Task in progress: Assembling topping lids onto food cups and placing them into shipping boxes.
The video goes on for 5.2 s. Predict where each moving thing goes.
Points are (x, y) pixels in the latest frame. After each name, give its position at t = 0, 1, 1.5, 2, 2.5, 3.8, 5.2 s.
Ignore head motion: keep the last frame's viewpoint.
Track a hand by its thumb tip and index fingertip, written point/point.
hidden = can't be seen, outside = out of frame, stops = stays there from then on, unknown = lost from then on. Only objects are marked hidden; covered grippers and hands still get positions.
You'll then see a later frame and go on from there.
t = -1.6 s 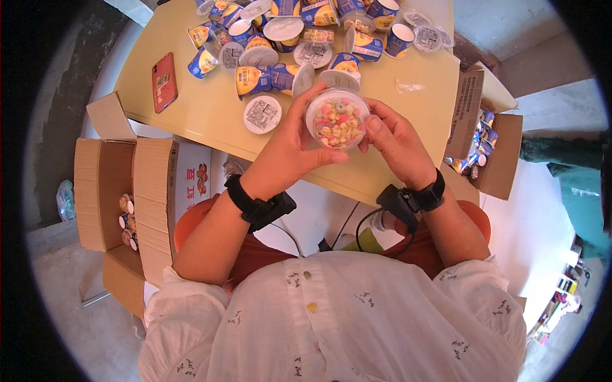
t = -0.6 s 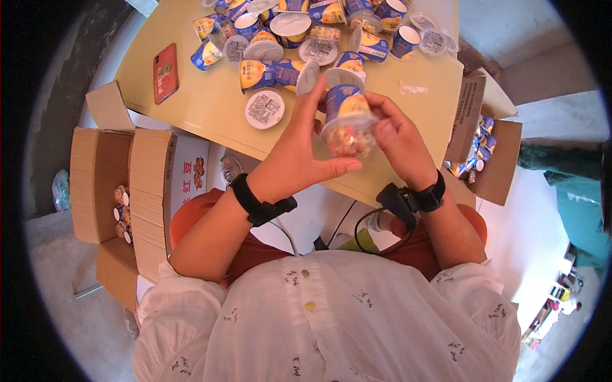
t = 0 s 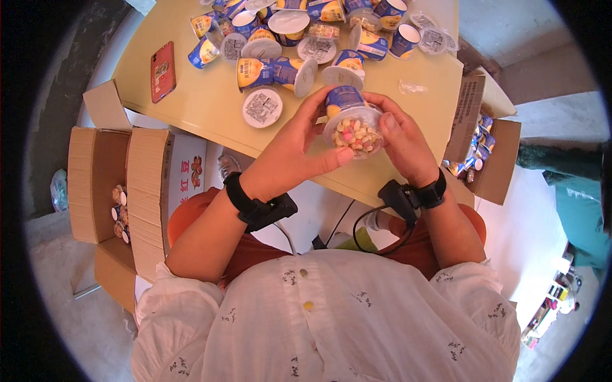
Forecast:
left hand: (352, 156)/(334, 90) (350, 168)/(335, 95) (347, 168)/(338, 97) (354, 165)/(333, 93) (354, 171)/(336, 92) (334, 111)/(346, 123) (344, 128)/(342, 105)
right hand: (378, 115)/(357, 98) (372, 118)/(352, 98) (363, 127)/(349, 106) (371, 122)/(354, 102) (364, 127)/(352, 102) (373, 115)/(365, 106) (372, 131)/(367, 92)

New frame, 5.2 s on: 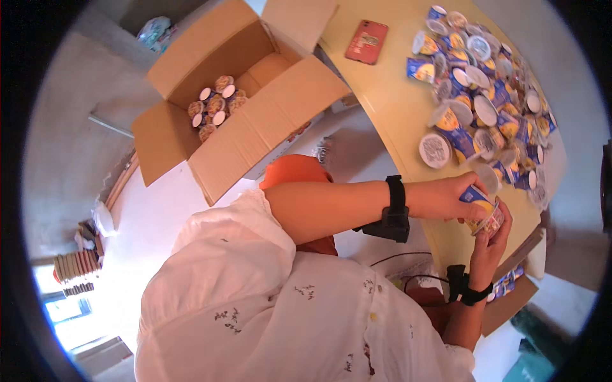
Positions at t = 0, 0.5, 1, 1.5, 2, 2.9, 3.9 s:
blue cup with clear cereal lid: (482, 208) (490, 151) (296, 34) (239, 48) (245, 71) (243, 75) hidden
left hand: (484, 214)/(481, 196) (498, 155)/(482, 135) (253, 17)/(300, 29) (235, 40)/(234, 43) (246, 71)/(245, 61) (245, 67)/(240, 59) (449, 161)/(439, 144)
right hand: (486, 226)/(495, 199) (516, 167)/(513, 150) (377, 24)/(345, 30) (312, 35)/(306, 38) (314, 53)/(306, 57) (332, 59)/(322, 61) (509, 212)/(501, 198)

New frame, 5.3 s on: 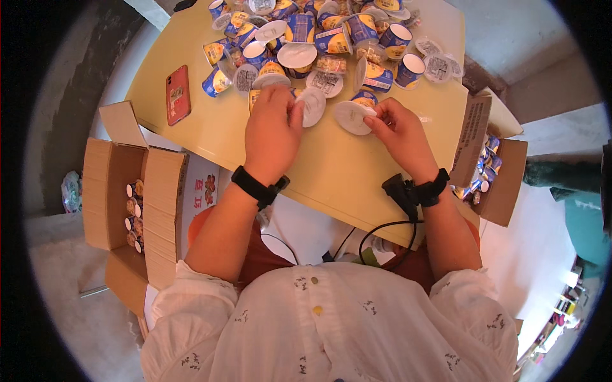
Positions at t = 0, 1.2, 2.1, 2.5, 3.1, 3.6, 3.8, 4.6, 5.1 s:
blue foil-sealed cup: (358, 112) (359, 149) stops
clear cereal topping lid: (325, 83) (325, 83) (325, 83) (330, 88) (329, 89) (331, 103) (335, 112) (355, 128) (355, 134)
small clear wrapped spoon: hidden (411, 125) (413, 133) (410, 134) (409, 132) (359, 134) (353, 136) hidden hidden
blue foil-sealed cup: (306, 106) (277, 94) (282, 98) stops
left hand: (301, 104)/(291, 105) (320, 111)/(323, 87) (321, 107)/(324, 87) (320, 97)/(322, 89) (318, 93)/(309, 90) (304, 100)/(311, 100) (309, 107)/(316, 109) (330, 116)/(332, 127) (333, 127)/(324, 128)
right hand: (367, 120)/(376, 118) (415, 135)/(413, 121) (417, 139)/(414, 123) (416, 141)/(415, 131) (410, 138)/(414, 130) (366, 137)/(365, 131) (362, 139)/(363, 133) (376, 128)/(375, 119) (372, 133)/(375, 124)

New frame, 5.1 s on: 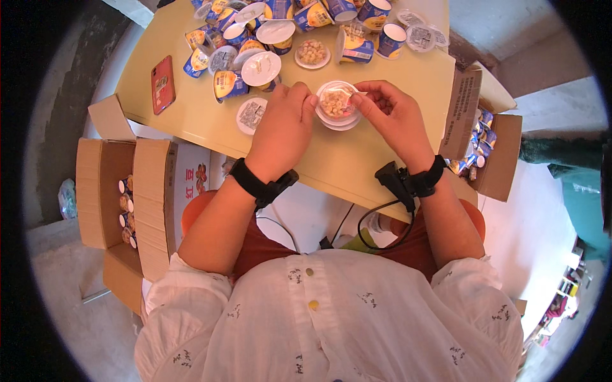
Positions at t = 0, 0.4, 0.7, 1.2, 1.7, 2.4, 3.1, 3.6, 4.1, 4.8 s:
clear cereal topping lid: (337, 102) (339, 105) (338, 106) (339, 105) (338, 103) (337, 105) (339, 104) (342, 108) (332, 109) (346, 113)
left hand: (314, 97)/(305, 100) (316, 102)/(311, 104) (318, 102)/(320, 101) (318, 101)/(314, 82) (356, 124)/(333, 88) (353, 126)/(334, 87) (348, 126)/(332, 83) (349, 133)/(336, 87) (342, 135)/(331, 88) (354, 145)/(341, 90)
right hand: (354, 100)/(358, 93) (354, 103)/(357, 96) (353, 103)/(354, 96) (356, 99)/(352, 97) (355, 103)/(346, 93) (359, 116)/(348, 92) (359, 115)/(349, 90) (357, 122)/(353, 95) (354, 125)/(348, 96) (362, 120)/(352, 92)

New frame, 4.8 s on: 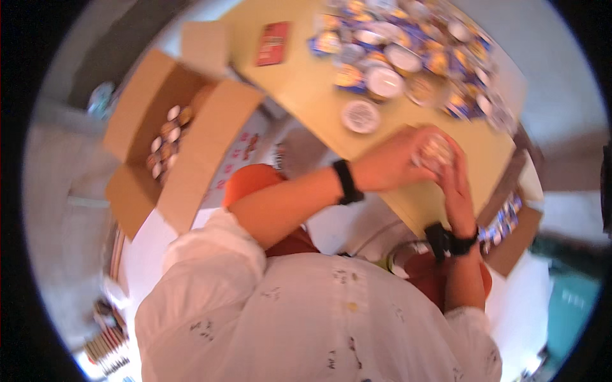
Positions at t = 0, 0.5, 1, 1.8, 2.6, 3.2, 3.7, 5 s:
blue foil-sealed cup: (431, 157) (430, 120) (182, 93) (183, 110) (185, 120) stops
clear cereal topping lid: (434, 152) (438, 112) (197, 80) (186, 106) (186, 117) stops
left hand: (431, 179)/(440, 133) (438, 138)/(421, 98) (164, 97)/(212, 67) (183, 103)/(182, 106) (184, 119)/(182, 123) (175, 126)/(189, 133) (381, 93)/(372, 85) (363, 127)/(364, 101)
right hand: (444, 163)/(443, 139) (473, 116)/(450, 86) (230, 52)/(231, 37) (188, 80)/(193, 67) (209, 83)/(209, 76) (278, 99)/(276, 87) (438, 117)/(436, 104) (423, 102)/(419, 79)

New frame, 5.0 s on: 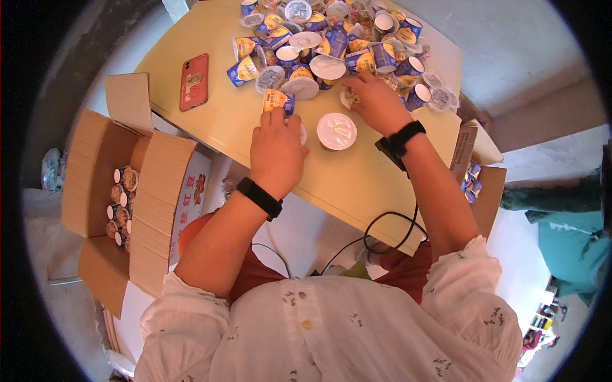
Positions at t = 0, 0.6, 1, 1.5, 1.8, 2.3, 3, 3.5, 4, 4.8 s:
blue foil-sealed cup: (337, 132) (337, 132) (338, 135) (327, 134) (323, 138) (324, 137) (343, 160) (347, 162) (346, 163) (338, 165)
clear cereal topping lid: (351, 97) (370, 141) (370, 141) (370, 141) (370, 141) (370, 141) (370, 141) (370, 141) (369, 142) (353, 162)
small clear wrapped spoon: hidden hidden hidden hidden hidden hidden (343, 71) (350, 159) (347, 161) hidden
blue foil-sealed cup: (327, 70) (327, 70) (327, 70) (323, 99) (318, 103) stops
left hand: (300, 149)/(295, 123) (297, 148)/(290, 119) (339, 161)/(350, 118) (324, 155)/(335, 117) (320, 160)/(329, 121) (327, 160)/(328, 120) (343, 182)/(336, 133) (347, 187)/(344, 154) (349, 190)/(341, 142) (351, 191)/(331, 132)
right hand: (355, 105)/(346, 83) (375, 130)/(375, 112) (364, 36)/(367, 24) (336, 73)/(336, 66) (353, 87)/(360, 86) (324, 79)/(318, 70) (353, 77)/(357, 72) (362, 162)/(359, 157) (371, 151)/(371, 131) (352, 175)/(349, 144)

